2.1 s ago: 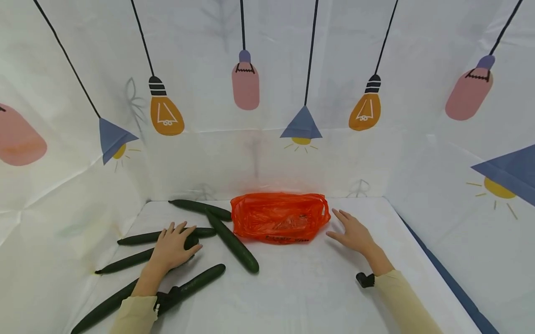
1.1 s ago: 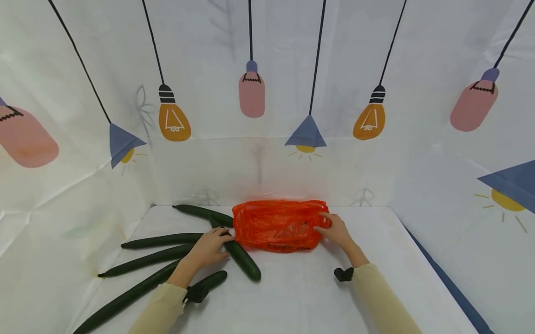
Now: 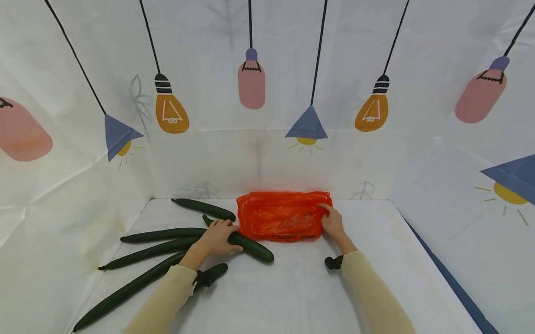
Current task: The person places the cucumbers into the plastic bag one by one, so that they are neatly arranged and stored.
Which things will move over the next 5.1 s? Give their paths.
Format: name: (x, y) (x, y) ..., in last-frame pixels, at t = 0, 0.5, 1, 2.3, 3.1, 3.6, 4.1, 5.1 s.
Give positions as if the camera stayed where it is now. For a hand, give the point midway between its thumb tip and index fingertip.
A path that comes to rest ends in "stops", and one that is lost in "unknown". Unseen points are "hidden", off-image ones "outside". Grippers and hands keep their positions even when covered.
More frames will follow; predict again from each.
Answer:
dark green cucumber: (237, 239) (239, 239) (247, 242) (258, 239) (278, 212) (287, 203) (284, 202) (282, 204)
left hand: (240, 243) (243, 246) (253, 247) (274, 246) (295, 218) (303, 206) (300, 206) (295, 206)
right hand: (325, 212) (327, 212) (320, 213) (318, 217) (310, 220) stops

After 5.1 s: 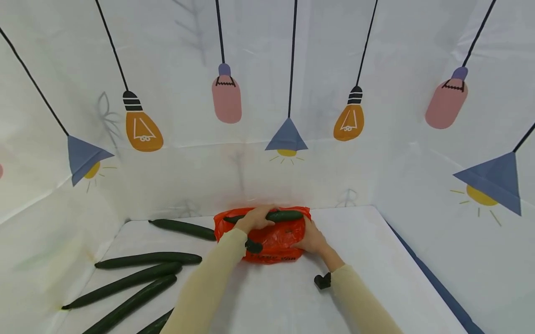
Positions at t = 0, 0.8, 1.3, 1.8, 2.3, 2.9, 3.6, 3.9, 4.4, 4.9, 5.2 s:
dark green cucumber: (166, 321) (166, 321) (166, 321) (166, 321) (166, 321) (166, 321) (166, 321) (166, 321) (161, 321) (168, 315) (182, 309)
left hand: (279, 218) (277, 221) (277, 221) (280, 218) (267, 217) (228, 237) (190, 283) (186, 303) (182, 314) (190, 308) (204, 303)

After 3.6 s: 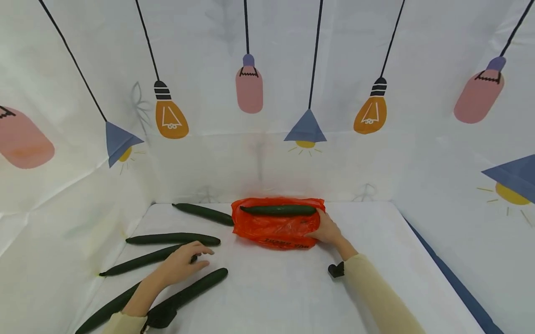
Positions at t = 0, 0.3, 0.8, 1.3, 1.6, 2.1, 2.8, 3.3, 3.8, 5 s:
dark green cucumber: (186, 295) (186, 295) (185, 294) (191, 290) (204, 286) (226, 269) (259, 224) (278, 210) (284, 211) (284, 218)
left hand: (210, 263) (207, 282) (202, 291) (210, 286) (223, 283) (245, 270) (277, 228) (296, 211) (303, 213) (300, 219)

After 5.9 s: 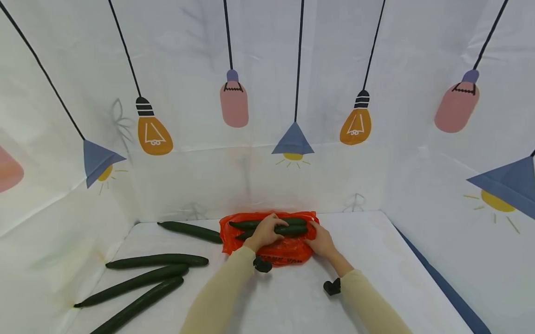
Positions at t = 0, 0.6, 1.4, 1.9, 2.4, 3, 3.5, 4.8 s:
long dark green cucumber: (128, 314) (128, 314) (128, 314) (128, 314) (128, 314) (128, 314) (128, 314) (113, 316)
left hand: (287, 235) (287, 237) (288, 233) (271, 236) (235, 250) (194, 270) (161, 291) (149, 300)

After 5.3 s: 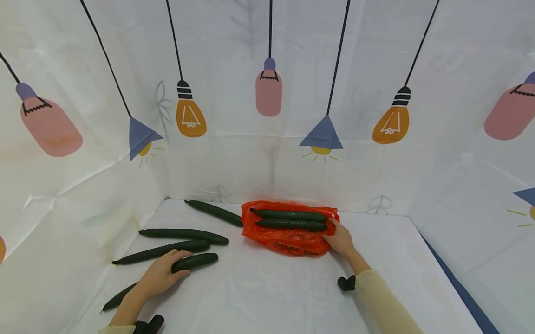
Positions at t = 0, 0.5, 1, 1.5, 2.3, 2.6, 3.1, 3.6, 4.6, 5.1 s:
long dark green cucumber: (160, 274) (191, 262) (225, 245) (258, 229) (288, 217) (291, 221) (295, 226) (292, 227) stops
left hand: (189, 267) (219, 259) (250, 248) (283, 235) (313, 224) (315, 227) (317, 230) (314, 232) (311, 236) (311, 238)

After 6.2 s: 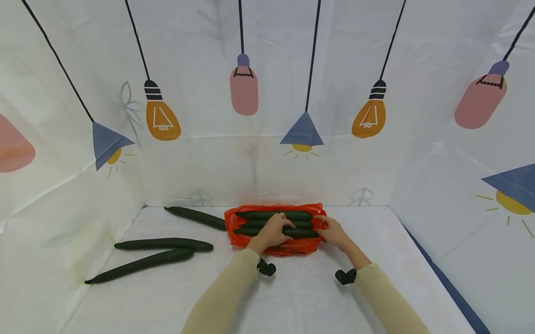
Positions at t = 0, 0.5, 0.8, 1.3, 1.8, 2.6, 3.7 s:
left hand: (296, 237) (295, 237) (296, 237) (293, 233) (257, 233) (170, 247) (151, 259)

